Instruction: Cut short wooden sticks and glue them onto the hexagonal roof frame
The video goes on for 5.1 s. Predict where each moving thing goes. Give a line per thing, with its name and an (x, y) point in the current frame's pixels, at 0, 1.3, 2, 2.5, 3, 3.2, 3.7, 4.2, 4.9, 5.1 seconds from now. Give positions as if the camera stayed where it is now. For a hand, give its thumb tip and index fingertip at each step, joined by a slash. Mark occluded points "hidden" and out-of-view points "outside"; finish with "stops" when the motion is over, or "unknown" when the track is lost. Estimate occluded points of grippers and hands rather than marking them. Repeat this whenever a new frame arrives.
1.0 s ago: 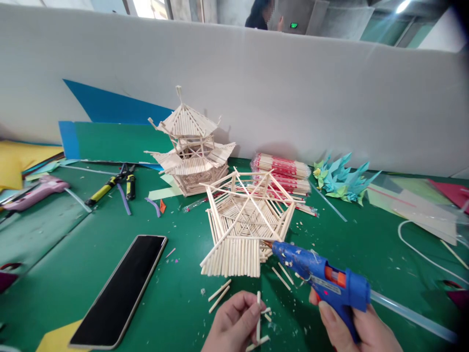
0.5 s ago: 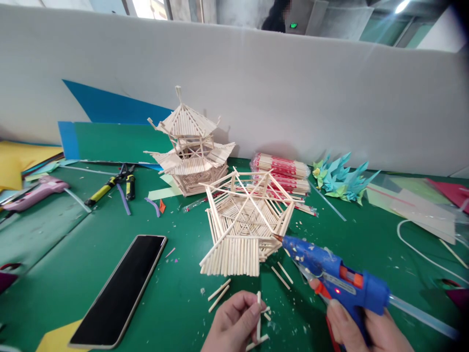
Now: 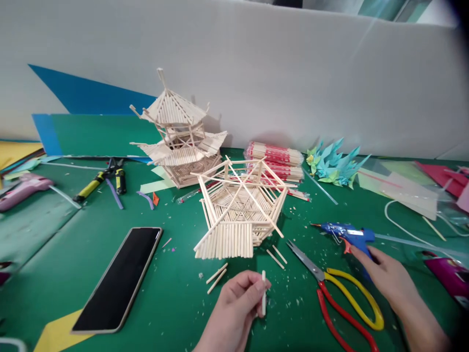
short wooden stick: (264, 292) (257, 244) (253, 241) stops
left hand: (266, 280)/(266, 290) (247, 261)/(246, 262) (247, 250)/(245, 263) (244, 251)/(244, 264) (245, 249)/(244, 264) (245, 250)/(243, 262) (246, 250)/(244, 262) (246, 251)/(246, 263) (254, 248)/(251, 260) (254, 248)/(252, 259)

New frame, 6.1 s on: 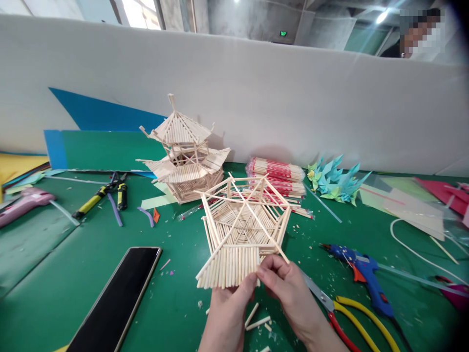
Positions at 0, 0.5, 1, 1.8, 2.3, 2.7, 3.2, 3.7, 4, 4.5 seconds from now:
short wooden stick: (251, 314) (251, 314) (251, 314) (251, 314) (251, 314) (251, 314) (251, 314) (263, 308) (278, 299) (275, 292)
left hand: (259, 273)/(251, 260) (259, 272)/(248, 253) (255, 273)/(245, 253) (253, 277)/(250, 274) (238, 282)/(235, 298) (240, 289)/(239, 301) (234, 348)/outside (252, 344)/outside (275, 325)/(285, 349) (284, 316)/(286, 343)
right hand: (257, 268)/(265, 281) (257, 268)/(264, 281) (257, 272)/(264, 284) (257, 273)/(264, 285) (273, 282)/(273, 300) (280, 305)/(281, 316) (265, 324)/(262, 334) (269, 313)/(266, 317) (280, 299)/(275, 294) (276, 302)/(276, 319)

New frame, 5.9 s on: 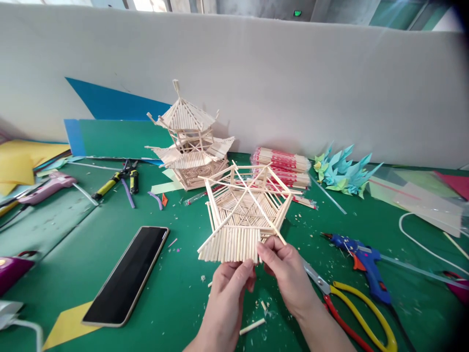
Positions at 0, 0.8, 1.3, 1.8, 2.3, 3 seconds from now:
short wooden stick: (259, 246) (259, 246) (260, 246) (271, 272) (271, 269) (268, 262)
left hand: (253, 258)/(256, 274) (254, 258)/(256, 276) (252, 261)/(255, 275) (266, 282)/(269, 293) (275, 287)/(276, 297) (270, 276)/(271, 289)
right hand: (257, 244)/(264, 264) (256, 242)/(262, 263) (258, 243)/(264, 264) (270, 272)/(272, 291) (273, 274)/(272, 286) (273, 268)/(271, 279)

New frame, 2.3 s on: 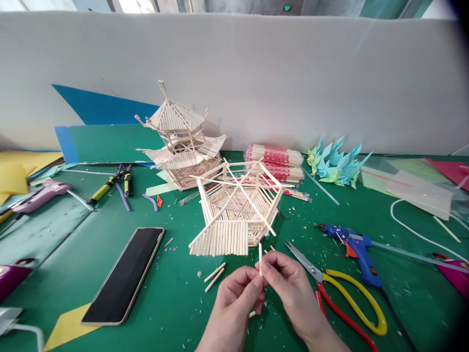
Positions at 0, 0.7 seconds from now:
left hand: (264, 277)/(266, 287) (259, 267)/(261, 279)

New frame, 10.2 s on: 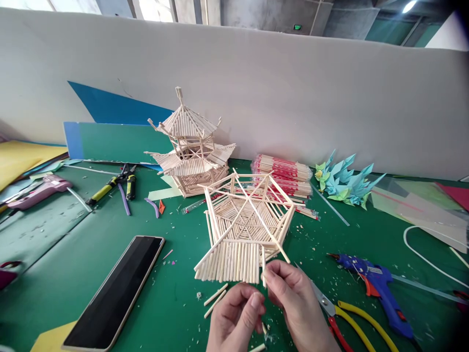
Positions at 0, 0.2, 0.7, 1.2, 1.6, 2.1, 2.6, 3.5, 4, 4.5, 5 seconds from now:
left hand: (260, 296)/(263, 304) (254, 286)/(258, 295) (254, 281)/(257, 297) (254, 281)/(257, 295) (254, 281)/(256, 293) (254, 281)/(258, 292) (255, 282)/(258, 291) (258, 281)/(259, 291) (265, 282)/(261, 287) stops

